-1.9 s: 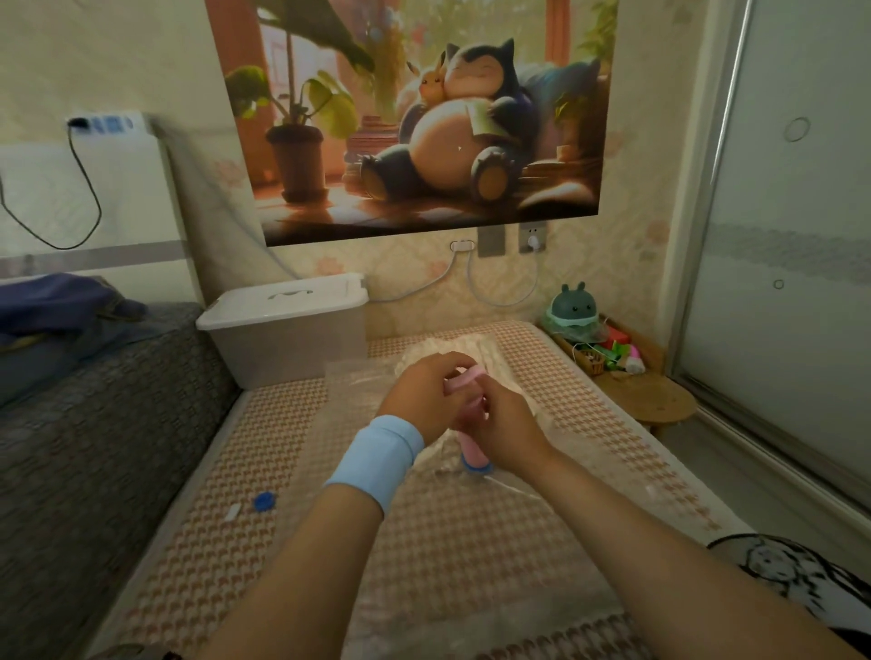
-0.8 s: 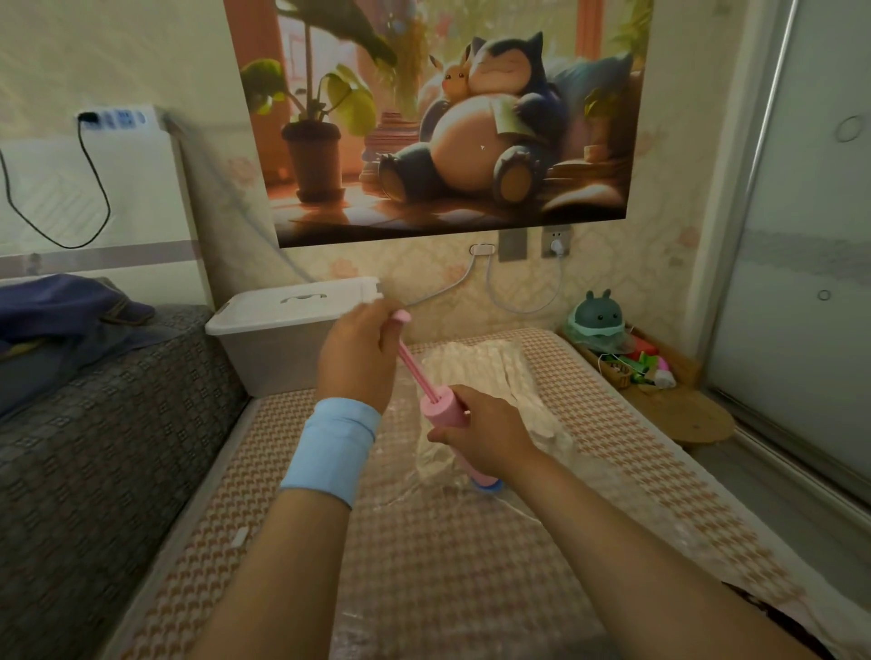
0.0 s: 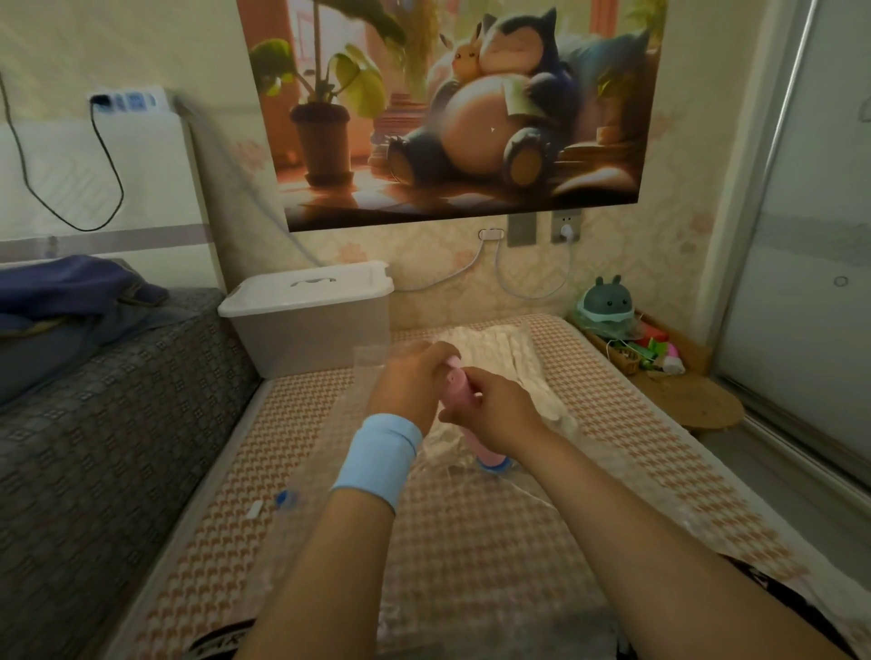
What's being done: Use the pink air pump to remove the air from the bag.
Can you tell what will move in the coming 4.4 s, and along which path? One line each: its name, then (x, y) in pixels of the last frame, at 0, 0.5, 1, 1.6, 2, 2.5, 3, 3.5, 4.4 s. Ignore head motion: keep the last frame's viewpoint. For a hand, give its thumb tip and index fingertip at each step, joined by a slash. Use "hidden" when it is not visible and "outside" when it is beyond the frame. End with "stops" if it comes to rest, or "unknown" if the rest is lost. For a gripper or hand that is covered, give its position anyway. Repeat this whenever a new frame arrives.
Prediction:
pink air pump: (471, 418) (467, 415) (469, 411) (466, 412) (470, 423) (469, 418) (472, 417) (478, 424) (502, 419)
left hand: (438, 365)/(453, 358) (408, 285)/(416, 285) (420, 268)/(423, 272) (422, 289)/(431, 293) (451, 357)/(460, 356) (407, 267)/(416, 266) (428, 273)/(432, 275) (469, 378)/(486, 362) (528, 411)/(510, 370)
right hand: (437, 411)/(445, 380) (440, 416)/(446, 386) (444, 413)/(451, 382) (443, 412)/(449, 381) (443, 417)/(449, 395) (444, 421)/(449, 384) (451, 417)/(456, 380) (450, 412)/(457, 401) (517, 303)/(511, 306)

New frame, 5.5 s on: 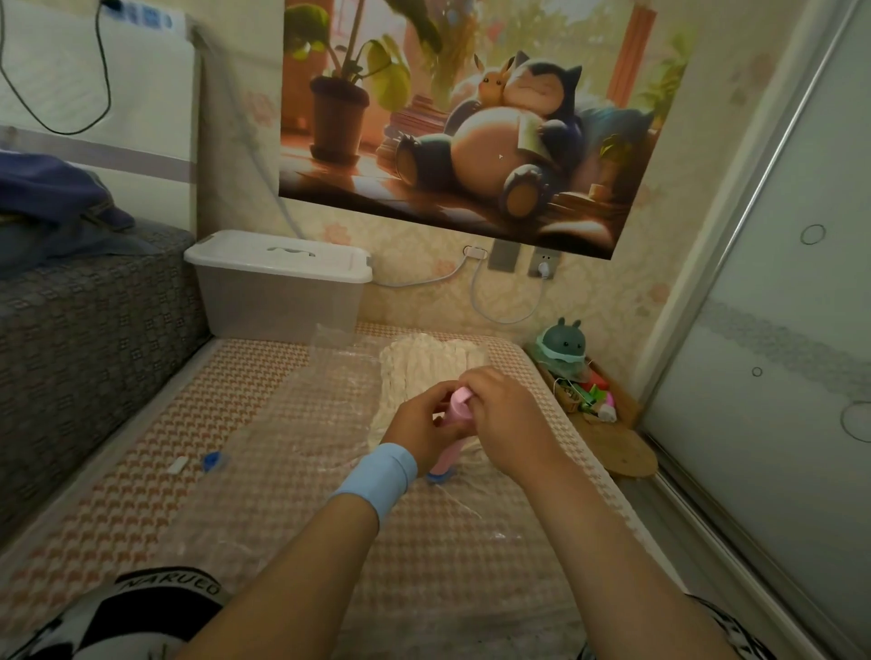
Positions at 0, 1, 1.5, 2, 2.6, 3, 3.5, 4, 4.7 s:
left hand: (476, 423)/(473, 390) (466, 419)/(466, 389) (469, 426)/(469, 395) (468, 429)/(466, 391) (455, 431)/(464, 391) (463, 437)/(449, 413) (458, 441)/(458, 399) (449, 440)/(459, 404) (464, 443)/(453, 402)
right hand: (468, 396)/(460, 399) (464, 382)/(450, 376) (470, 379)/(456, 376) (511, 292)/(499, 280) (449, 408)/(462, 349) (443, 423)/(458, 386) stops

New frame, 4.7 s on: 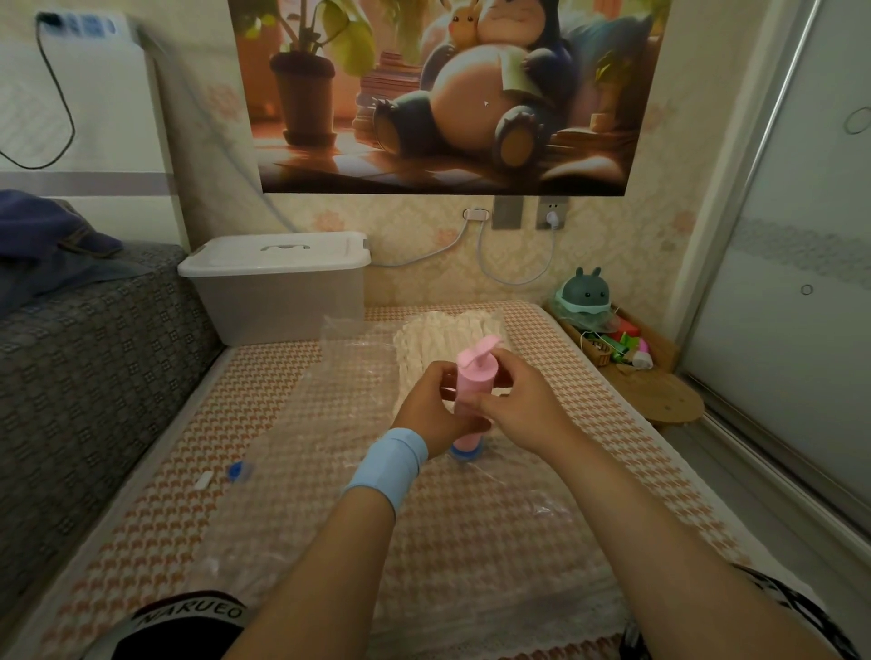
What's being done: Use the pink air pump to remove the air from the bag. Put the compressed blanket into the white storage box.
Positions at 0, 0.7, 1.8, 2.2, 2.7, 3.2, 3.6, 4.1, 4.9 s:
pink air pump: (474, 396) (524, 364) (559, 394) stops
small blue valve cap: (237, 471) (237, 471) (237, 471) (237, 471) (228, 462) (344, 382) (468, 393) (463, 433) (456, 437)
left hand: (484, 417)/(467, 375) (508, 371)/(515, 347) (419, 380)/(418, 371) (234, 428)/(252, 410) (213, 464)/(223, 446) (330, 386)/(344, 378) (469, 400)/(462, 389) (441, 426)/(460, 390) (435, 428)/(458, 388)
right hand: (460, 394)/(470, 355) (518, 355)/(524, 337) (455, 366)/(449, 358) (274, 420)/(272, 410) (227, 468)/(231, 463) (343, 393)/(345, 378) (461, 405)/(459, 386) (468, 442)/(461, 432) (450, 440)/(474, 434)

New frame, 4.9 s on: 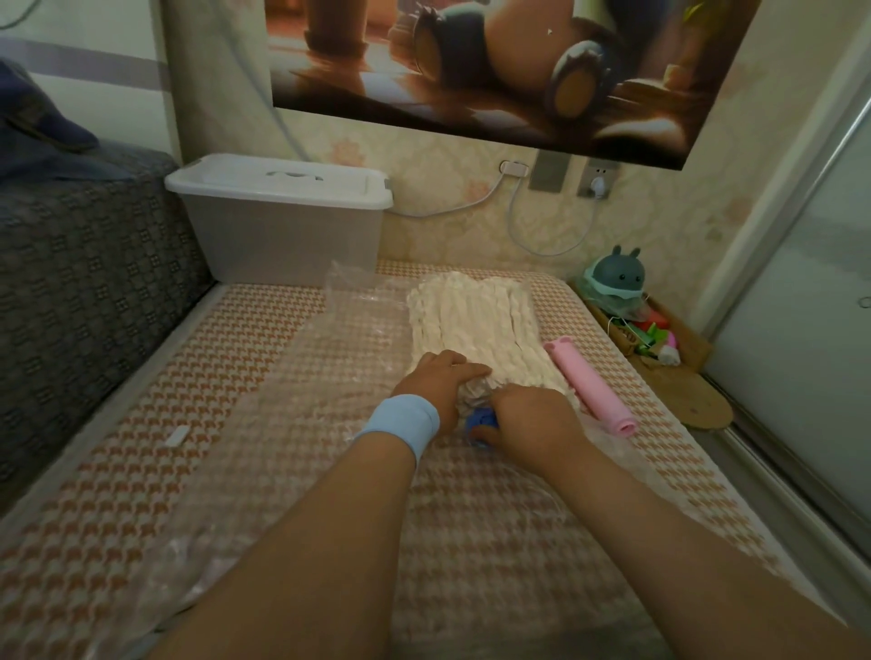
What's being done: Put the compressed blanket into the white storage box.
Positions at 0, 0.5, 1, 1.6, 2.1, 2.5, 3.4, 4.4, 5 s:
clear vacuum bag with cream blanket: (474, 388) (474, 388) (474, 388) (474, 388) (474, 388) (474, 388) (467, 361) stops
left hand: (453, 407)/(485, 364) (452, 404)/(485, 363) (451, 405)/(477, 357) (452, 406)/(477, 356) (452, 423)/(459, 360) (464, 523)/(455, 467) (396, 321)/(413, 295) (427, 352)/(423, 340) (386, 414)/(382, 355)
right hand: (472, 423)/(500, 419) (472, 405)/(509, 419) (481, 424)/(490, 413) (491, 422)/(490, 419) (483, 420)/(500, 417) (497, 632)/(457, 487) (598, 381)/(591, 378) (457, 368)/(463, 334) (424, 400)/(425, 354)

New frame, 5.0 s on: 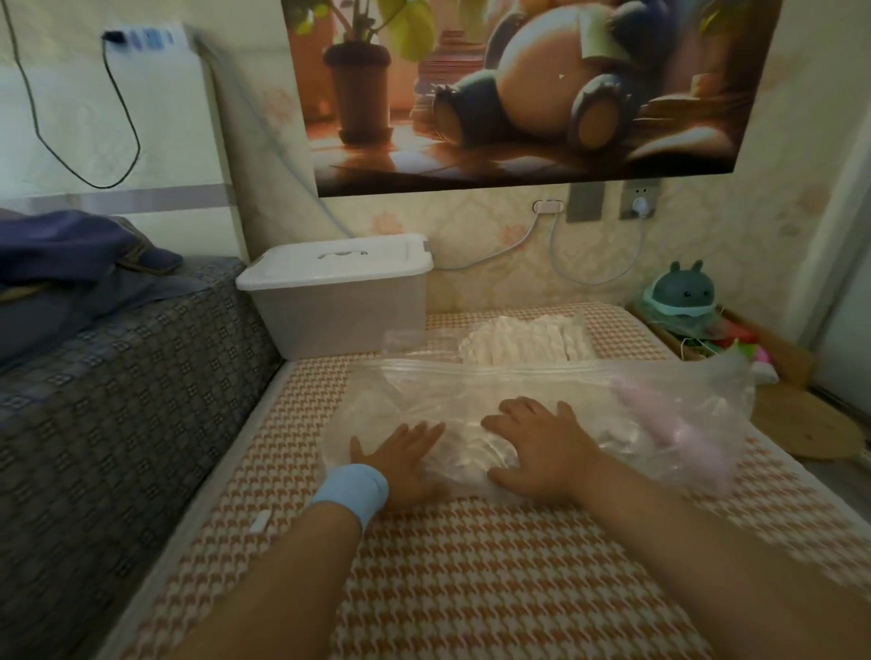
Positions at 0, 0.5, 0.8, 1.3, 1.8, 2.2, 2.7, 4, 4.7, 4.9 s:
clear vacuum bag with cream blanket: (524, 408) (523, 405) (525, 407) (522, 390) (537, 375) (511, 361) (402, 395) (474, 477) (496, 535) (491, 554)
small blue valve cap: (547, 479) (547, 479) (547, 479) (541, 438) (553, 411) (529, 422) hidden (378, 567) hidden hidden
left hand: (451, 484)/(440, 421) (517, 432)/(498, 399) (535, 447)/(505, 398) (553, 451)/(531, 370) (564, 422)/(535, 366) (545, 402)/(511, 374) (384, 340)/(359, 305) (453, 473)/(421, 439) (449, 479)/(424, 440) (446, 474)/(427, 444)
right hand: (487, 466)/(482, 416) (516, 435)/(511, 411) (578, 490)/(539, 405) (570, 425)/(550, 356) (596, 355)/(637, 386) (545, 350)/(608, 310) (386, 422)/(409, 346) (447, 473)/(462, 422) (484, 495)/(485, 440) (475, 496)/(489, 446)

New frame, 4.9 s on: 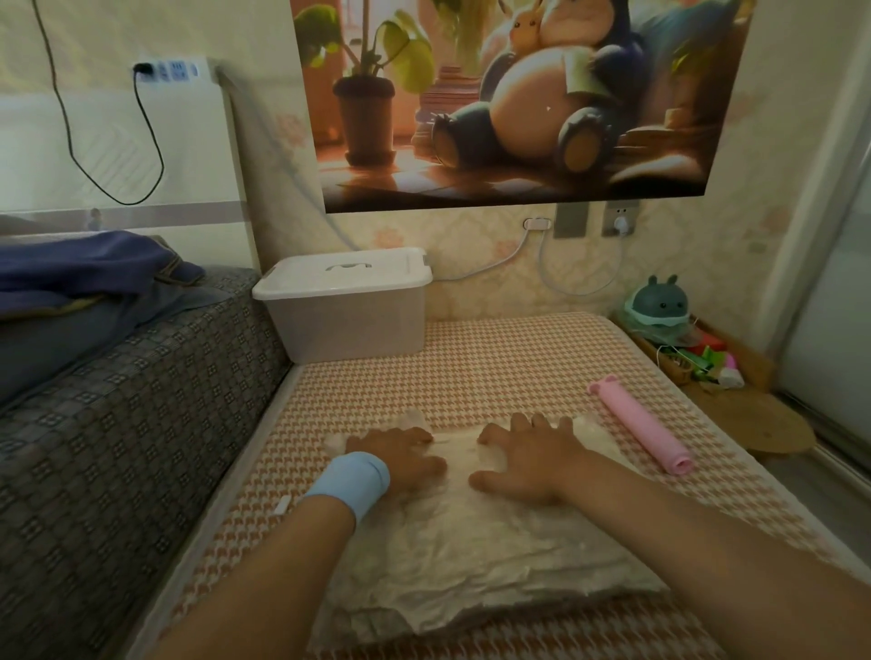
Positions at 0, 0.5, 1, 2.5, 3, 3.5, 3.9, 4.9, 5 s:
clear vacuum bag with cream blanket: (483, 528) (459, 501) stops
white lidded storage box: (347, 303) (347, 303) (350, 292) (425, 337) (425, 333) (438, 333) (455, 337) stops
left hand: (445, 457)/(428, 434) (393, 319)/(384, 293) (364, 312)/(356, 273) (513, 319)/(498, 297) (470, 310)/(474, 297) (413, 308)/(405, 321) (367, 311)/(375, 306) (314, 322)/(316, 317) (323, 315)/(324, 305)
right hand: (470, 474)/(482, 435) (417, 328)/(406, 305) (406, 290)/(388, 278) (542, 295)/(538, 305) (489, 317)/(499, 295) (435, 349)/(432, 311) (399, 329)/(394, 311) (381, 350)/(387, 317) (381, 347)/(387, 315)

